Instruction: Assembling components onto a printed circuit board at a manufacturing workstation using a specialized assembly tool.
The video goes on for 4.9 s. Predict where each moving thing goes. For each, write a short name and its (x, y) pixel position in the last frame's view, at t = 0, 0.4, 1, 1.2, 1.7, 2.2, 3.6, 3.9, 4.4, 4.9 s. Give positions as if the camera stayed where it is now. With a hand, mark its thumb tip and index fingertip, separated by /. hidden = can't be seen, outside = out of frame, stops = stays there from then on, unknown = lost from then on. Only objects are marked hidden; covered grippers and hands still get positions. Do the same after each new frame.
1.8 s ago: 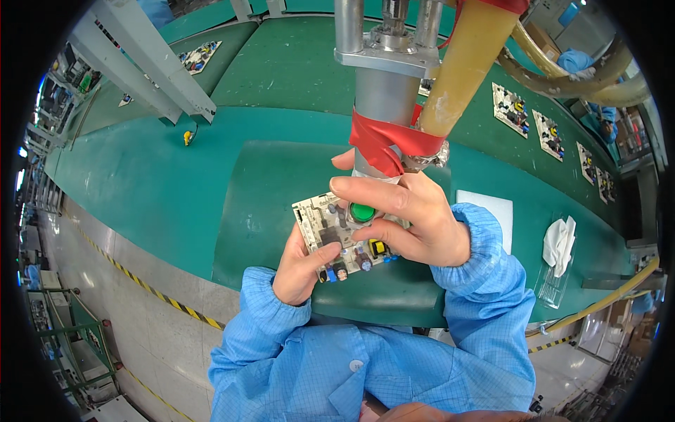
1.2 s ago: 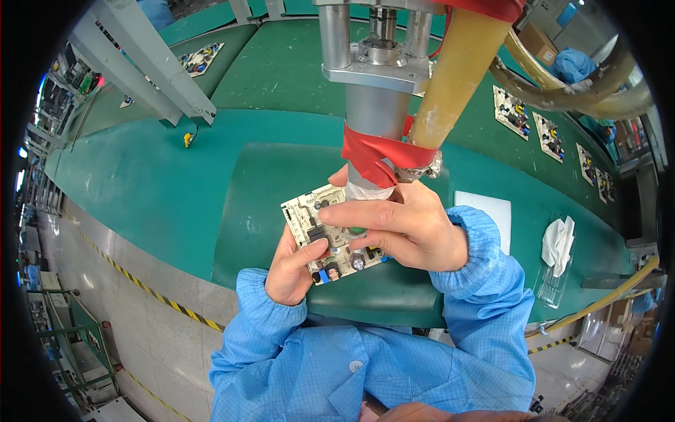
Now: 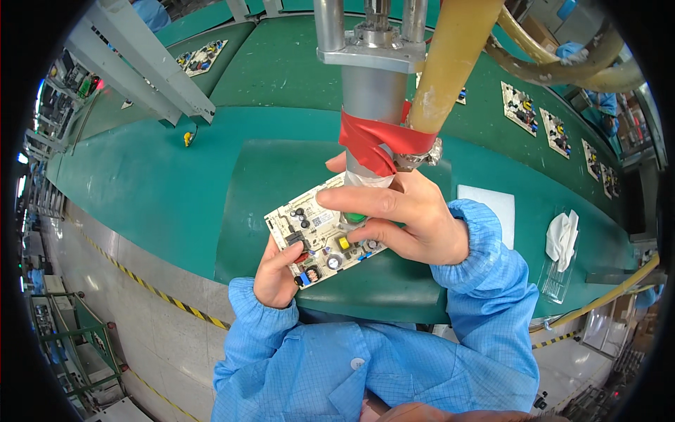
glue dispenser gun with red tape and green button: (373, 132) (365, 141) (366, 119) (358, 130) (344, 131) (344, 118) (368, 77) (348, 86) (333, 102) (358, 45)
cream populated circuit board: (325, 232) (324, 231) (309, 233) (310, 229) (309, 240) (304, 235) (300, 120) (303, 209) (305, 226) (274, 110)
left hand: (304, 244)/(303, 210) (300, 242)/(303, 209) (287, 246)/(282, 213) (285, 246)/(285, 213) (277, 240)/(286, 219) (286, 247)/(286, 216) (284, 123)/(284, 101) (283, 219)/(283, 186) (285, 236)/(286, 200) (257, 109)/(267, 101)
right hand: (352, 236)/(325, 192) (350, 242)/(319, 204) (345, 225)/(321, 175) (343, 230)/(317, 188) (337, 227)/(307, 190) (338, 213)/(308, 161) (360, 157)/(340, 106) (338, 168)/(311, 120) (323, 198)/(296, 153) (324, 157)/(319, 100)

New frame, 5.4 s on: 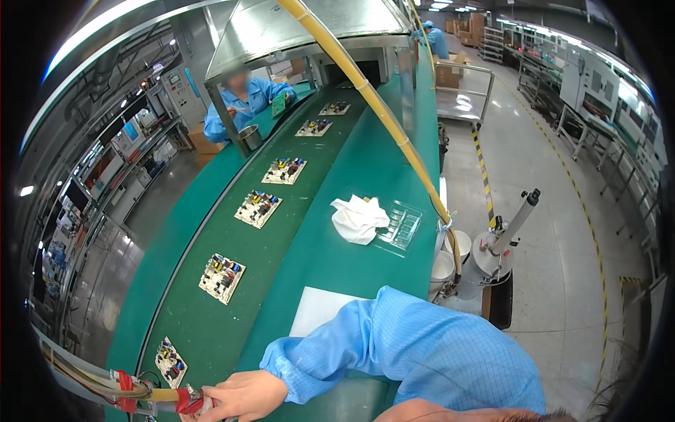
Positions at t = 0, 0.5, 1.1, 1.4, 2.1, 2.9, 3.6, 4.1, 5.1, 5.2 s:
glue dispenser gun with red tape and green button: (169, 401) (166, 387) (160, 416) stops
cream populated circuit board: (193, 392) (175, 359) stops
left hand: (185, 404)/(188, 392) (184, 403)/(186, 398) (197, 396)/(199, 395) (185, 380)/(197, 380) (183, 395)/(196, 395) (178, 392)/(190, 391) (186, 396)/(194, 399) (186, 398)/(192, 401) (181, 409)/(183, 403) (184, 403)/(186, 398)
right hand: outside/(209, 418) (245, 411)/(216, 403) outside outside outside outside outside outside outside outside

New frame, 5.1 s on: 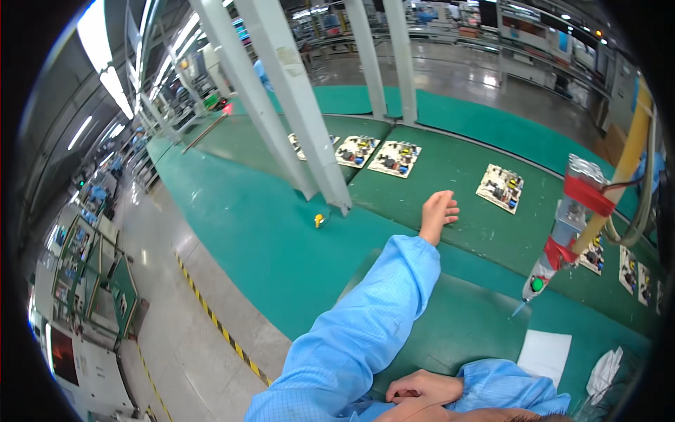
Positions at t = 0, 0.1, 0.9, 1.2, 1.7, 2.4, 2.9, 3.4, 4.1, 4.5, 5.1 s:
glue dispenser gun with red tape and green button: (565, 232) (565, 232) (565, 232) (565, 232) (565, 232) (565, 232) (565, 232) (565, 232) (438, 234) (417, 264) (407, 265)
cream populated circuit board: (395, 158) (395, 158) (395, 158) (400, 157) (418, 213) (411, 325) (399, 312) (398, 320) (410, 351) (417, 363) (411, 359)
white foam pad: (544, 357) (544, 357) (544, 357) (544, 357) (544, 357) (544, 357) (524, 382) (503, 410) stops
left hand: (450, 192)/(452, 193) (456, 195)/(458, 197) (403, 173)/(390, 161) (411, 174)/(398, 159) (399, 233)/(396, 210) (381, 324)/(397, 305) (373, 304)/(385, 291) (378, 315)/(392, 303) (394, 344)/(410, 333) (402, 356)/(418, 344) (401, 358)/(417, 337)
right hand: (399, 402)/(391, 401) (399, 401)/(391, 400) (381, 392)/(377, 391) (375, 391)/(365, 384) (423, 311)/(404, 305) (447, 326)/(434, 307) (523, 396)/(539, 368) (528, 336)/(554, 290) (442, 271)/(435, 243) (422, 303)/(415, 269) (417, 308)/(415, 274)

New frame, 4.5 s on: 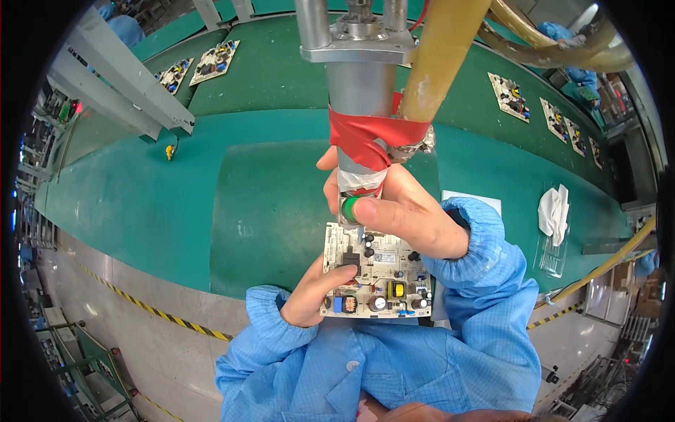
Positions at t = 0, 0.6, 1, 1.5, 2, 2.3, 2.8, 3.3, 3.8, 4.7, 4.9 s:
glue dispenser gun with red tape and green button: (361, 127) (352, 136) (344, 136) (331, 163) (323, 155) (317, 151) (303, 138) (287, 138) (278, 128) (288, 126) (285, 133)
cream populated circuit board: (378, 270) (369, 268) (364, 262) (352, 252) (338, 244) (330, 241) (321, 238) (310, 230) (301, 223) (287, 227) (288, 227)
left hand: (354, 268)/(362, 242) (355, 270)/(357, 236) (350, 265)/(351, 233) (335, 238)/(346, 220) (328, 244)/(328, 217) (328, 254)/(319, 217) (318, 250)/(309, 213) unknown
right hand: (362, 204)/(322, 156) (356, 213)/(324, 163) (380, 209)/(317, 161) (346, 232)/(306, 186) (357, 220)/(303, 175) (337, 216)/(304, 170) (341, 206)/(299, 161) (312, 210)/(289, 164) (320, 188)/(288, 154) (313, 183)/(289, 153) (307, 192)/(285, 156)

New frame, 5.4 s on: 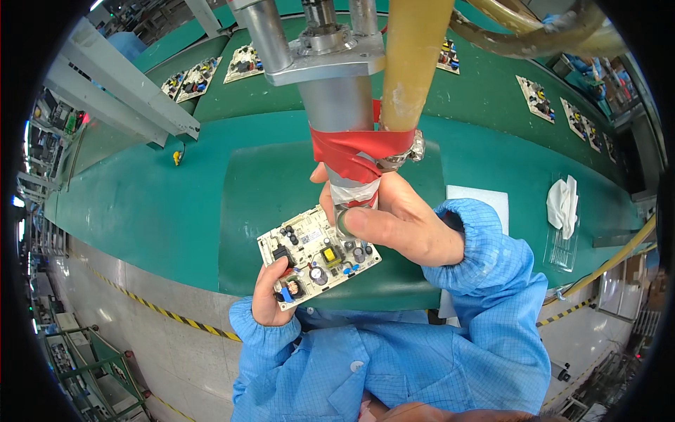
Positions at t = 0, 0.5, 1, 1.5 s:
glue dispenser gun with red tape and green button: (346, 145) (342, 134) (333, 131) (339, 136)
left hand: (283, 259)/(294, 237) (314, 267)/(306, 229) (314, 271)/(307, 234) (310, 283)/(307, 243)
right hand: (356, 216)/(314, 164) (356, 203)/(310, 160) (360, 195)/(305, 158) (343, 197)/(309, 159)

